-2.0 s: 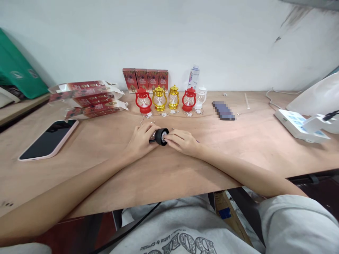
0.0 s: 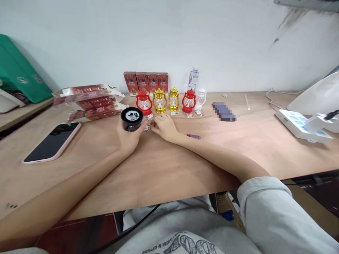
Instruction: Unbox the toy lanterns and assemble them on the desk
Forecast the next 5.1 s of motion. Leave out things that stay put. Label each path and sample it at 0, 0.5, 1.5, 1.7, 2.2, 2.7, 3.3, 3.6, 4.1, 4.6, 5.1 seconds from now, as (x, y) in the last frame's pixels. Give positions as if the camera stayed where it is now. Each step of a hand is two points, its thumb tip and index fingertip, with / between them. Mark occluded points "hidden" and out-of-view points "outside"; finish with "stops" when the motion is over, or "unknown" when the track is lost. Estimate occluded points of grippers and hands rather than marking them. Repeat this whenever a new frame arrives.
black toy lantern: (131, 120) (139, 121) (144, 127) (145, 128) (126, 114) (130, 117) (138, 112) (141, 109) (149, 108) (149, 114) (147, 117)
left hand: (147, 121)/(135, 114) (151, 125)/(141, 117) (145, 129)/(146, 121) (146, 129)/(146, 122) (133, 120)/(123, 110) (137, 122)/(127, 113) (140, 115)/(148, 113) (143, 110)/(153, 109) (153, 110)/(157, 116) (151, 113)/(153, 120) (153, 118)/(153, 119)
right hand: (151, 125)/(153, 125) (153, 120)/(152, 119) (150, 130)/(148, 129) (150, 129)/(150, 130) (152, 122)/(153, 122) (143, 133)/(140, 128) (147, 142)/(144, 128) (146, 142)/(145, 132) (139, 141)/(141, 136) (149, 141)/(144, 143) (149, 141)/(143, 141)

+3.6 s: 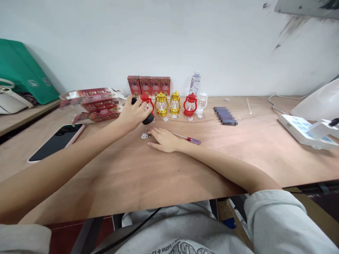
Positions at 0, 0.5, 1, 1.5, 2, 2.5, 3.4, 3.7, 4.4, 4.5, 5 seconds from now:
black toy lantern: (143, 112) (151, 111) (150, 117) (149, 120) (147, 116) stops
red lantern box: (134, 85) (134, 85) (134, 85) (134, 85) (134, 85) (134, 85) (135, 85) (130, 43) (143, 119) (150, 125) (164, 140)
small screwdriver: (190, 140) (190, 140) (190, 140) (190, 140) (190, 140) (190, 140) (190, 140) (190, 140) (201, 133) (205, 136) (205, 136)
left hand: (145, 113)/(155, 112) (155, 113)/(158, 119) (153, 116)/(155, 123) (155, 121)/(155, 122) (157, 94)/(155, 79) (135, 82)/(130, 66) (144, 88)/(131, 77) (138, 57)/(116, 34) (126, 123)/(121, 128) (134, 126)/(130, 128) (153, 144)/(151, 130)
right hand: (147, 145)/(146, 135) (140, 144)/(142, 138) (150, 143)/(145, 145) (149, 143)/(144, 143) (153, 143)/(147, 143) (153, 145)/(146, 144) (155, 143)/(147, 142) (163, 137)/(165, 123) (200, 128)/(197, 129) (197, 128)/(199, 118) (169, 145)/(169, 126)

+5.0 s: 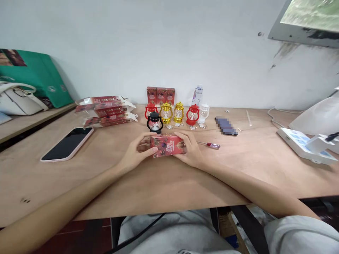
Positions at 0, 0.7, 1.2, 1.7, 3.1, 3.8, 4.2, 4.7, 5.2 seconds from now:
red lantern box: (168, 146) (166, 147) (166, 147) (168, 146) (171, 145) (171, 146) (173, 140) stops
bronze toy lantern: hidden hidden hidden hidden (166, 146) (163, 147) (167, 138) (166, 138) hidden
left hand: (158, 149)/(156, 136) (154, 154)/(156, 141) (152, 156)/(150, 143) (146, 154)/(144, 150) (151, 154)/(148, 161) (157, 154)/(151, 139) unknown
right hand: (173, 151)/(173, 133) (175, 153)/(172, 138) (176, 153)/(172, 140) (177, 151)/(177, 136) (176, 148)/(180, 132) (176, 151)/(180, 134) (177, 148)/(184, 131) (180, 146)/(184, 129) (180, 145)/(183, 131)

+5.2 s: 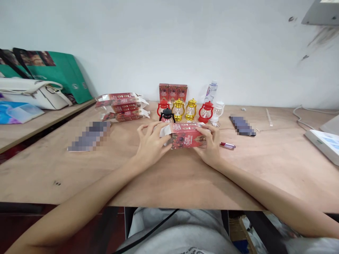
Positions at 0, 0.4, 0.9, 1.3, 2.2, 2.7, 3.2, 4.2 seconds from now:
red lantern box: (187, 136) (186, 137) (186, 136) (187, 135) (229, 110) (214, 119) (200, 136) (180, 130)
bronze toy lantern: hidden hidden hidden hidden (189, 125) (188, 123) (190, 124) (199, 124)
left hand: (171, 141)/(170, 139) (168, 143)/(172, 133) (171, 138)/(172, 134) (168, 135)/(169, 134) (190, 109)/(185, 108) (191, 110)/(190, 106) (186, 162)/(190, 134) (176, 157)/(171, 132)
right hand: (193, 143)/(197, 128) (195, 144)/(195, 133) (195, 142)/(197, 129) (195, 142)/(198, 128) (217, 121)/(234, 115) (212, 128)/(215, 120) (200, 160)/(197, 134) (181, 163)/(191, 133)

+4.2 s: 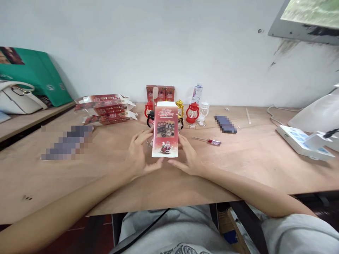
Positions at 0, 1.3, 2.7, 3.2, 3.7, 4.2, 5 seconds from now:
red lantern box: (165, 131) (170, 132) (169, 131) (172, 131) (165, 132) (172, 132) (178, 136)
left hand: (163, 158)/(156, 134) (166, 157)/(170, 140) (158, 149)/(164, 132) (161, 153)/(171, 136) (161, 150)/(161, 133) (164, 159)/(165, 134) (160, 170)/(178, 156)
right hand: (168, 163)/(176, 133) (174, 157)/(177, 140) (168, 156)/(173, 141) (174, 157)/(176, 140) (166, 165)/(167, 142) (170, 161)/(173, 140) (179, 152)/(173, 139)

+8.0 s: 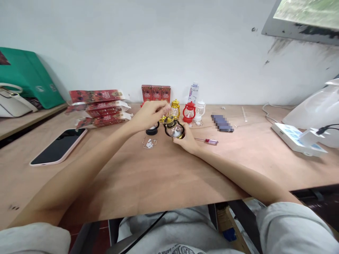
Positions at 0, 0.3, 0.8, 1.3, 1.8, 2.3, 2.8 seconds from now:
bronze toy lantern: (174, 129) (173, 140) (174, 138) (173, 138) (176, 138) (181, 132) hidden
thin wire lantern handle: (167, 117) (168, 126) (169, 125) (167, 124) (166, 124) (168, 126) (174, 134)
left hand: (172, 108)/(165, 118) (177, 117)/(168, 124) (178, 116)/(169, 124) (169, 116)/(165, 121) (167, 115)/(165, 120) (165, 113)/(166, 117) (177, 139)/(174, 139)
right hand: (173, 140)/(176, 128) (169, 154)/(174, 135) (168, 151)/(173, 134) (168, 150)/(174, 134) (169, 150)/(174, 134) (174, 139)/(183, 128) unknown

